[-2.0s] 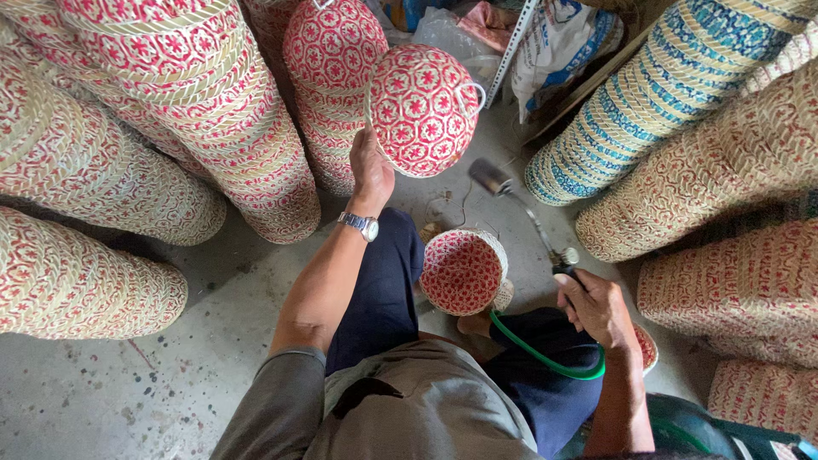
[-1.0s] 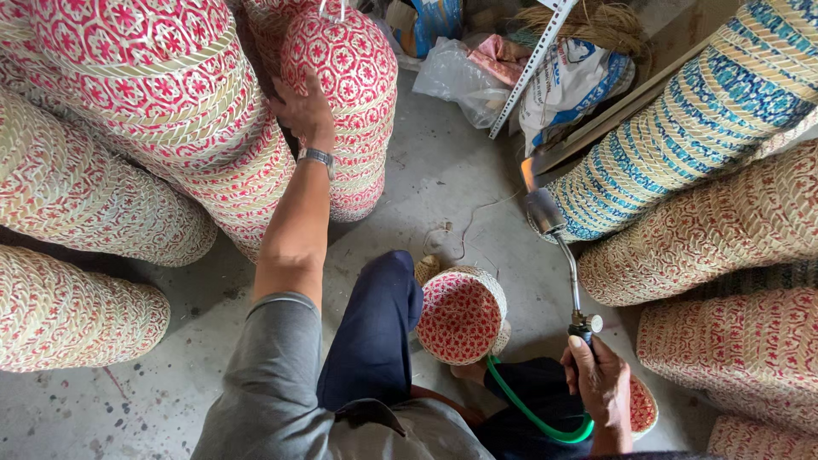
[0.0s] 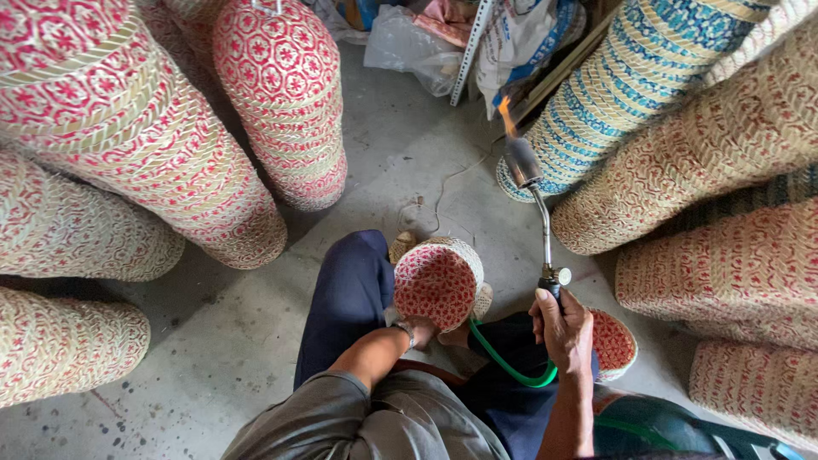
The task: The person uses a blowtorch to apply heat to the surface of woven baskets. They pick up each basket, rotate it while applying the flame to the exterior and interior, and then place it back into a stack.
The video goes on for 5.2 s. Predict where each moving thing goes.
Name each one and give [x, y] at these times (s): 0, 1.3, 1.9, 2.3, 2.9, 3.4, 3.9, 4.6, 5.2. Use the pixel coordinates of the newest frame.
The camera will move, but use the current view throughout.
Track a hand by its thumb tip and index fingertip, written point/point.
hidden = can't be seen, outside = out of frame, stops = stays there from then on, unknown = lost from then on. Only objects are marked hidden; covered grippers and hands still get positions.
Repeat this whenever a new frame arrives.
gas blowtorch with green hose: [546, 224] [535, 259] [524, 260] [484, 277] [528, 246] [516, 229] [490, 249] [526, 235] [517, 238]
red patterned woven basket: [433, 287] [396, 166] [373, 142] [374, 128] [383, 150] [382, 169] [396, 158] [385, 141] [386, 139]
left hand: [433, 348]/[434, 333] [335, 148]/[324, 172] [286, 137]/[314, 119] [298, 146]/[324, 128] [321, 129]/[322, 143] [348, 142]/[328, 164] [349, 149]/[364, 143] [323, 136]/[334, 136] [329, 143]/[340, 140]
right hand: [543, 291]/[536, 310] [550, 316]/[551, 341] [544, 324]/[544, 349] [514, 335]/[523, 357] [551, 306]/[554, 329] [546, 292]/[550, 315] [517, 309]/[527, 316] [546, 297]/[553, 323] [539, 295]/[542, 313]

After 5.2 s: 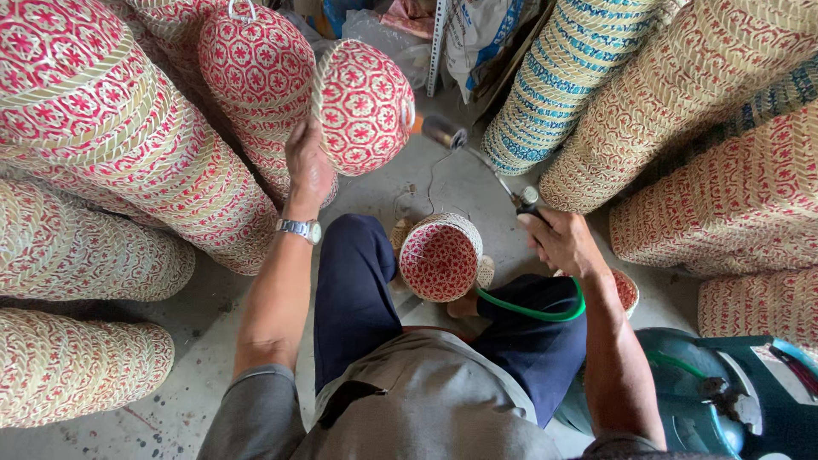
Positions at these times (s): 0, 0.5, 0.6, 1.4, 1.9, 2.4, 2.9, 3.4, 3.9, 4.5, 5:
gas blowtorch with green hose: [495, 172] [508, 176] [518, 163] [484, 141] [516, 130] [491, 151] [439, 183] [435, 186] [435, 189] [485, 183] [455, 182]
red patterned woven basket: [364, 107] [367, 111] [378, 117] [409, 148] [463, 217] [454, 240] [413, 159] [371, 128] [375, 127] [377, 131] [420, 154]
left hand: [314, 121]/[323, 118] [308, 117]/[321, 106] [333, 123]/[344, 125] [430, 221]/[433, 209] [426, 197]/[395, 158] [396, 216]/[400, 211] [375, 196]/[375, 185] [354, 186]/[336, 168] [362, 189]/[344, 169] [360, 187]/[337, 163] [376, 184]/[373, 170]
right hand: [522, 219]/[528, 236] [536, 219]/[542, 243] [546, 208]/[550, 231] [486, 201]/[505, 201] [521, 204]/[529, 203] [514, 211]/[528, 214] [463, 232]/[480, 232] [461, 233]/[479, 233] [456, 232]/[469, 229] [506, 240]/[515, 253] [486, 230]/[497, 226]

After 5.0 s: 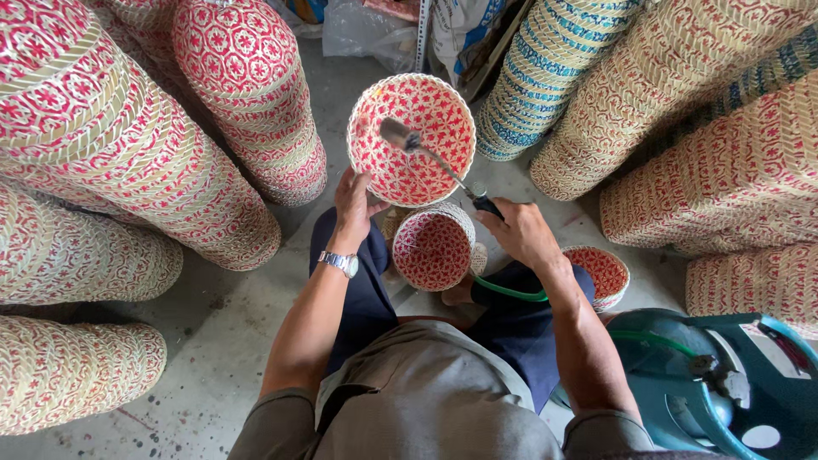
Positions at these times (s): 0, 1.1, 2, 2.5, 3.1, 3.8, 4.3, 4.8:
gas blowtorch with green hose: [446, 167] [501, 133] [503, 137] [470, 187] [472, 188] [522, 138] [510, 143] [467, 197]
red patterned woven basket: [410, 141] [422, 154] [432, 181] [372, 132] [384, 147] [443, 207] [390, 155] [335, 123]
left hand: [366, 173]/[363, 159] [404, 208]/[392, 187] [375, 192]/[380, 186] [354, 179]/[335, 167] [364, 190]/[350, 179] [403, 215]/[371, 181] [365, 179]/[363, 183] [290, 153]/[299, 145]
right hand: [478, 216]/[490, 212] [488, 203]/[510, 211] [524, 207]/[529, 212] [491, 232]/[503, 236] [499, 243]/[508, 250] [504, 204]/[514, 214] [531, 199]/[532, 226] [501, 242]/[511, 263]

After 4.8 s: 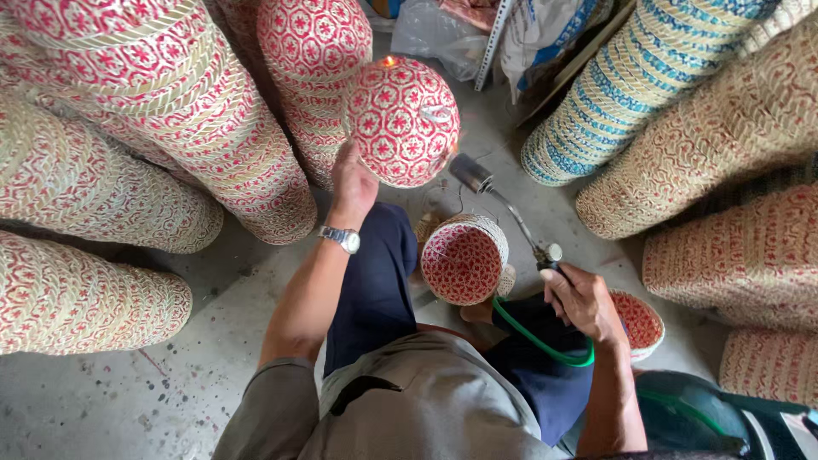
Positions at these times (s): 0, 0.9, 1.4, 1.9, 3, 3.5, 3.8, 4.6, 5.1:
gas blowtorch with green hose: [518, 218] [567, 162] [561, 142] [518, 153] [560, 178] [567, 184] [589, 191] [598, 195] [573, 202]
red patterned woven basket: [401, 121] [358, 20] [410, 71] [387, 40] [302, 22] [304, 15] stops
red patterned woven basket: [461, 263] [461, 263] [461, 263] [461, 263] [461, 263] [465, 263] [456, 262] [461, 226] [492, 200]
short stack of nested red baskets: [469, 252] [469, 252] [469, 252] [469, 252] [469, 252] [469, 252] [468, 240] [474, 218] [474, 219]
left hand: [350, 143]/[360, 136] [311, 65]/[322, 61] [330, 70]/[345, 68] [335, 74]/[342, 62] [291, 46]/[240, 50] [472, 255]/[468, 232] [447, 322]/[458, 290] [450, 278]/[459, 269] [451, 195]/[451, 196]
right hand: [545, 270]/[550, 294] [570, 232]/[562, 253] [583, 212]/[578, 240] [539, 219]/[539, 240] [567, 245]/[557, 267] [568, 245]/[559, 265] [582, 253]/[571, 271] [586, 253]/[575, 271] [563, 259]/[558, 278]

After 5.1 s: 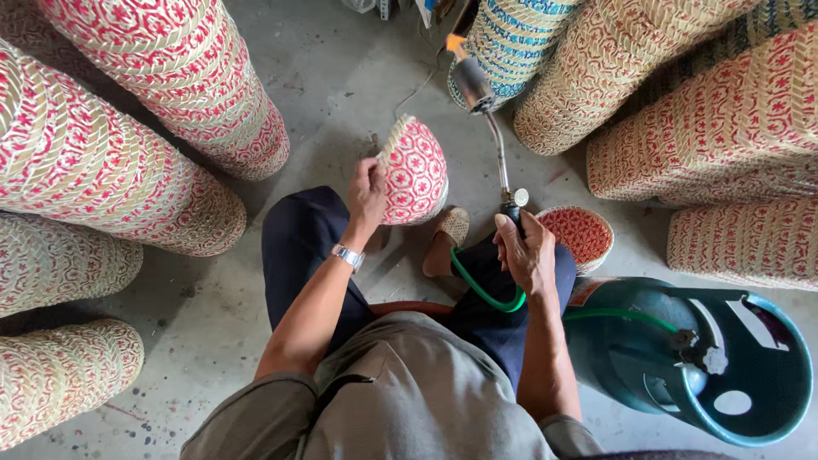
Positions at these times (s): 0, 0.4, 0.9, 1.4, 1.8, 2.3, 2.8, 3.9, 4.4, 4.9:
gas blowtorch with green hose: [500, 151] [470, 171] [457, 183] [441, 209] [463, 188] [487, 165] [477, 162] [451, 142] [448, 168] [488, 163]
red patterned woven basket: [412, 171] [311, 152] [269, 128] [274, 95] [266, 87] [278, 129] [304, 117] [323, 127] [300, 103] [293, 82]
short stack of nested red baskets: [403, 195] [384, 227] stops
left hand: [378, 165]/[379, 165] [260, 109]/[270, 134] [190, 100]/[216, 89] [209, 110]/[232, 82] [184, 82]/[205, 59] [214, 65]/[224, 103] [245, 74]/[262, 88] [317, 115]/[329, 106] [276, 98]/[290, 80] [238, 94]/[256, 75]
right hand: [500, 215]/[501, 233] [504, 232]/[511, 255] [495, 243]/[503, 264] [479, 264]/[490, 282] [497, 243]/[506, 267] [517, 220]/[526, 243] [509, 223]/[519, 247] [486, 203]/[500, 225] [489, 229]/[499, 247] [519, 217]/[523, 244]

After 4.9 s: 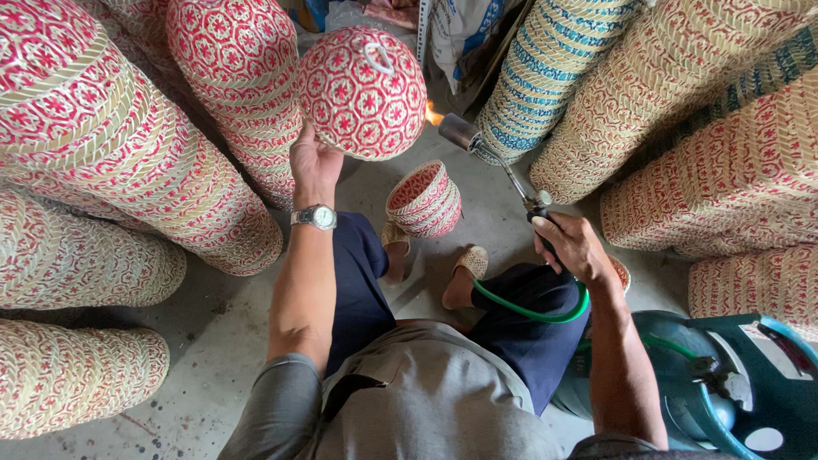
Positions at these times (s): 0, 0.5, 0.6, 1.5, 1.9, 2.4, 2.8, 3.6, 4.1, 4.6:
gas blowtorch with green hose: [509, 174] [533, 140] [529, 139] [510, 80] [457, 119] [532, 87] [489, 117] [443, 192] [462, 193] [451, 159]
red patterned woven basket: [362, 93] [382, 123] [380, 122] [387, 89] [410, 107] [451, 159] [460, 225] [402, 126] [353, 112] [396, 127]
left hand: [303, 116]/[318, 103] [329, 109]/[335, 104] [339, 112]/[345, 110] [392, 168]/[399, 160] [414, 184]/[420, 178] [477, 229]/[465, 184] [424, 177]/[419, 153] [371, 176]/[372, 159] [350, 176]/[333, 158] [375, 180]/[370, 164]
right hand: [536, 220]/[541, 246] [566, 188]/[570, 217] [567, 187]/[572, 214] [545, 144]/[548, 162] [493, 177]/[502, 178] [516, 162]/[530, 168] [511, 189]/[524, 179] [477, 231]/[489, 227] [498, 243]/[504, 242] [483, 210]/[493, 211]

